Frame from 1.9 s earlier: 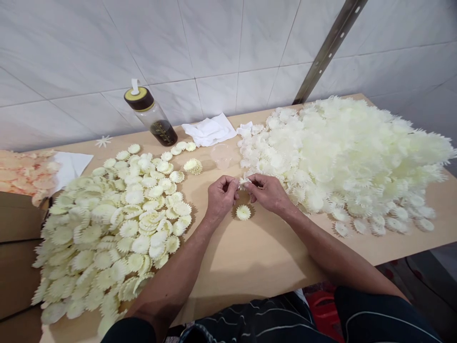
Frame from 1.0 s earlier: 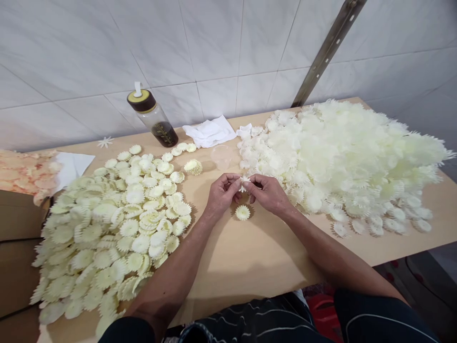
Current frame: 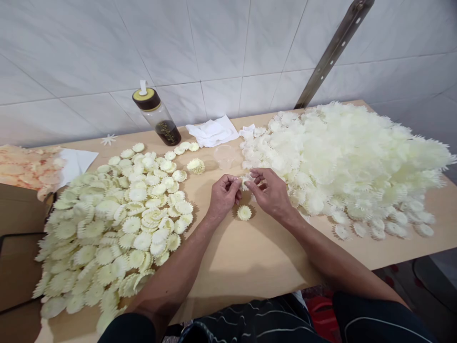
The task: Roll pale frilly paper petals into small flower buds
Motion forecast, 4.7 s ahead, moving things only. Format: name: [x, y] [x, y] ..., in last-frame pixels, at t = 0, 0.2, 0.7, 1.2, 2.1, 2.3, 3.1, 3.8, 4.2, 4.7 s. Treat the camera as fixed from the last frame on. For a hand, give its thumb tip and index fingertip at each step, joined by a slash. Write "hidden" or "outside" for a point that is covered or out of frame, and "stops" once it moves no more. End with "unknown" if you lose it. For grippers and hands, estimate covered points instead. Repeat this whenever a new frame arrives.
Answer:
left hand: [244, 178]/[239, 184] [241, 177]/[238, 182] [248, 182]/[246, 181] [241, 179]/[240, 183] [248, 181]/[247, 186] [244, 180]/[243, 186] [240, 177]/[241, 188] [242, 180]/[239, 192] [243, 181]/[242, 192] [233, 174]/[237, 185]
right hand: [248, 182]/[249, 174] [243, 185]/[244, 183] [246, 185]/[247, 192] [241, 186]/[245, 188] [248, 185]/[250, 192] [247, 186]/[248, 188] [248, 180]/[251, 191] [245, 183]/[256, 196] [243, 184]/[248, 188] [252, 180]/[251, 188]

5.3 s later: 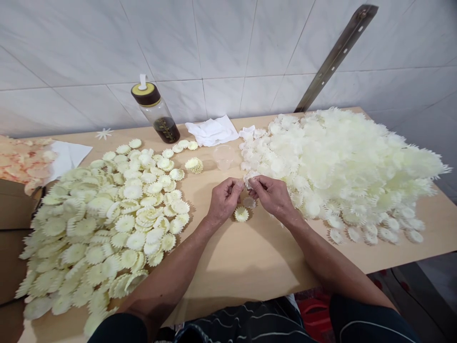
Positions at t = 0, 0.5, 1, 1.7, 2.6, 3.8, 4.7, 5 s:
right hand: [250, 180]/[250, 190] [250, 180]/[251, 193] [252, 178]/[256, 195] [250, 180]/[250, 181] [248, 183]/[247, 183] [281, 163]/[278, 164] [262, 176]/[260, 170] [250, 184]/[251, 187]

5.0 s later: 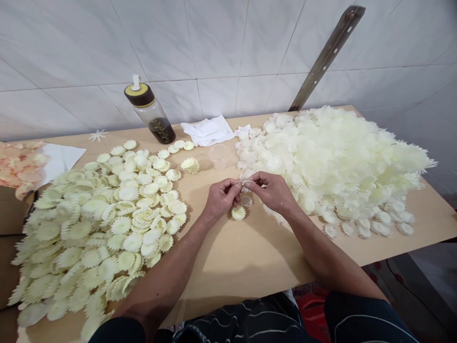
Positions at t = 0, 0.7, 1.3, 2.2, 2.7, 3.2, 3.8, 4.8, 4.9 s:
small stack of pale frilly paper petals: [243, 183] [243, 180] [243, 179] [244, 179] [242, 178] [239, 174] [242, 176] [246, 183] [246, 183]
left hand: [244, 183]/[243, 189] [243, 183]/[242, 188] [242, 182]/[240, 188] [243, 182]/[238, 190] [235, 177]/[233, 183] [235, 178]/[235, 180] [238, 180]/[238, 182] [245, 185]/[245, 187] [243, 183]/[244, 185]
right hand: [246, 183]/[247, 185] [248, 178]/[248, 186] [248, 179]/[248, 179] [250, 178]/[249, 184] [283, 157]/[277, 161] [269, 167]/[267, 166] [284, 164]/[278, 159] [249, 182]/[250, 185] [250, 181]/[251, 185]

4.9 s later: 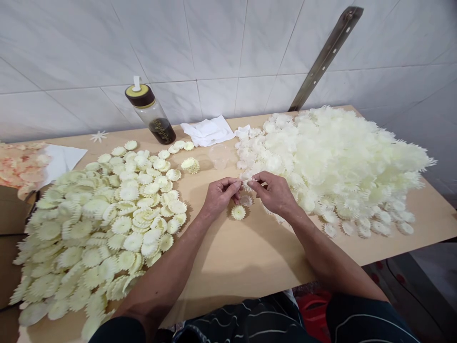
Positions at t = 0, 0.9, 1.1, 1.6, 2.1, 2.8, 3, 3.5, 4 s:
left hand: [243, 183]/[244, 185] [243, 182]/[242, 184] [245, 183]/[244, 185] [243, 182]/[241, 187] [240, 181]/[236, 190] [244, 185]/[242, 188] [242, 183]/[240, 189] [241, 182]/[239, 190] [239, 179]/[236, 190]
right hand: [250, 181]/[250, 185] [249, 178]/[244, 181] [248, 179]/[243, 181] [247, 179]/[247, 174] [243, 182]/[240, 177] [245, 181]/[245, 184] [244, 183]/[245, 186] [247, 180]/[248, 189] [245, 181]/[247, 180]

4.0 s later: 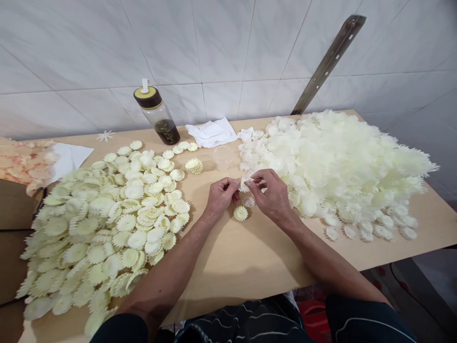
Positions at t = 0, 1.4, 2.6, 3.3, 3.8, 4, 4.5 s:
small stack of pale frilly paper petals: [244, 182] [245, 184] [243, 182] [240, 177] [237, 183] [242, 184] [273, 169]
left hand: [242, 180]/[239, 191] [246, 182]/[245, 188] [242, 178]/[238, 189] [235, 175]/[234, 184] [240, 181]/[236, 183] [243, 180]/[241, 185] [267, 179]/[266, 179]
right hand: [248, 182]/[251, 181] [249, 183]/[244, 181] [252, 182]/[248, 185] [279, 168]/[277, 168] [267, 172]/[266, 171] [268, 173]/[266, 172] [282, 166]/[280, 164]

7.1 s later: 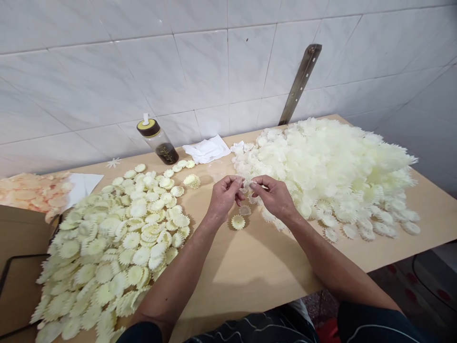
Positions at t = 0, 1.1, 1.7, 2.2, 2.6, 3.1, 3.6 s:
left hand: [246, 178]/[244, 183] [247, 183]/[246, 185] [246, 186]/[247, 183] [240, 179]/[240, 182] [246, 184]/[246, 187] [252, 184]/[250, 188] [252, 184]/[251, 189]
right hand: [251, 183]/[250, 187] [250, 185]/[251, 185] [248, 187]/[250, 190] [252, 184]/[251, 191] [253, 183]/[250, 189] [255, 183]/[248, 184] [254, 183]/[252, 176]

